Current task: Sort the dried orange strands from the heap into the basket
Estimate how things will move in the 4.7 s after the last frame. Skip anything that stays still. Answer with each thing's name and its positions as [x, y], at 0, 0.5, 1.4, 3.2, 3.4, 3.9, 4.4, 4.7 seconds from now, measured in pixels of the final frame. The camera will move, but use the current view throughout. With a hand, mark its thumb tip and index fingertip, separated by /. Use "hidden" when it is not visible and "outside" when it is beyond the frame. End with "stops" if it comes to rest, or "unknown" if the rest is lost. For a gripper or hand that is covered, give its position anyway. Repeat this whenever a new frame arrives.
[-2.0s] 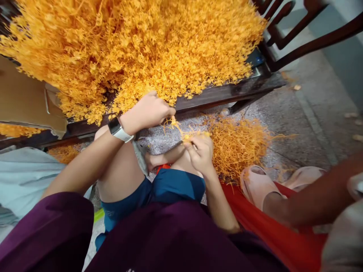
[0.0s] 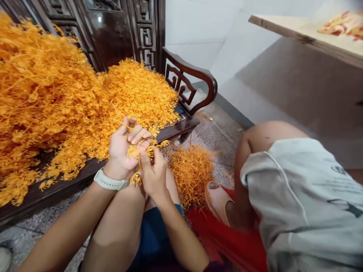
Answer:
small bunch of dried orange strands: [141, 153] [165, 149] [59, 115] [80, 74] [75, 79] [86, 89] [94, 79] [121, 102]
left hand: [130, 114]/[138, 127] [165, 101]/[167, 114] [43, 95]/[61, 110] [80, 77]/[85, 82] [72, 72]/[72, 79] [60, 48]/[71, 62] [86, 52]/[95, 70] [110, 63]/[117, 80]
right hand: [141, 153]/[143, 154] [160, 166]/[159, 171] unknown

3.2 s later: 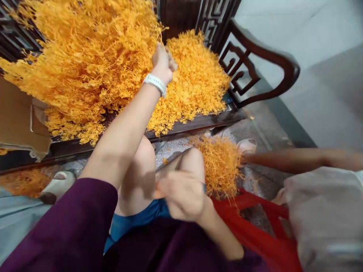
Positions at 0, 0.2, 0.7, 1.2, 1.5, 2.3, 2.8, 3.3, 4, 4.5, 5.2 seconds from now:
small bunch of dried orange strands: [163, 44] [159, 49] [178, 59] [191, 48] [207, 77] [189, 72] [150, 46] [158, 69] [174, 86] [168, 85] [141, 68]
left hand: [159, 47]/[166, 52] [157, 41]/[158, 48] [173, 11]/[183, 27] [194, 17]/[200, 37] [215, 30]/[219, 51] [200, 29]/[201, 40] [144, 19]/[152, 36] [142, 18]/[143, 21] [174, 37]/[181, 46] [172, 42]/[182, 49] [124, 27]/[133, 34]

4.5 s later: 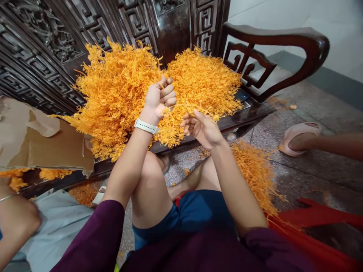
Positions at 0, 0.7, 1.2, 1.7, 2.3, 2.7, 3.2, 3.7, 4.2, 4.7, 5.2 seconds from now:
small bunch of dried orange strands: [165, 107] [144, 99] [149, 104] [139, 96] [150, 105] [147, 117] [145, 111] [133, 109] [156, 98] [164, 118] [165, 113]
left hand: [162, 76]/[168, 79] [129, 78]/[134, 81] [133, 78]/[134, 82] [124, 79]/[125, 86] [133, 85]/[133, 90] [119, 79]/[133, 86] [129, 86]/[126, 91] [116, 90]/[114, 94] [143, 82]/[145, 90] [138, 78]/[148, 83] [136, 76]/[148, 82]
right hand: [196, 109]/[186, 120] [180, 199]/[182, 196] [176, 105]/[171, 118] outside/[153, 268] [150, 151]/[161, 125] [146, 129]/[149, 129] [154, 144]/[161, 153] [160, 234]/[170, 236] [171, 112]/[176, 113] [169, 124]/[175, 125] [169, 124]/[175, 128]

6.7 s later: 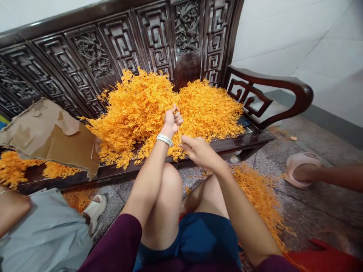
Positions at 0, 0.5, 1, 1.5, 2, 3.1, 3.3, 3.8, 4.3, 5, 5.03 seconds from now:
left hand: [173, 100]/[178, 109] [187, 109]/[182, 118] [204, 140]/[194, 139] [185, 121]/[181, 127] [195, 130]/[192, 134] [197, 129]/[197, 135] [200, 128]/[198, 135] [200, 129]/[199, 136] [182, 114]/[185, 125] [203, 123]/[201, 133] [203, 124]/[201, 133]
right hand: [181, 143]/[187, 147] [204, 113]/[203, 116] [208, 113]/[208, 119] [205, 221]/[204, 219] [198, 129]/[199, 123] [191, 176]/[182, 180] [215, 120]/[210, 115] [221, 129]/[221, 129] [233, 198]/[237, 209] [215, 122]/[216, 120] [216, 121]/[216, 121]

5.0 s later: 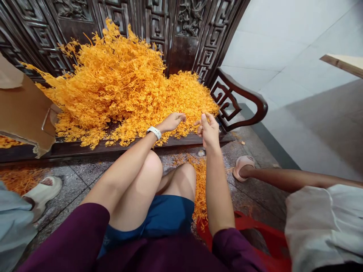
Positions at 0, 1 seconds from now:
right hand: [202, 113]/[201, 113] [177, 156]/[180, 149]

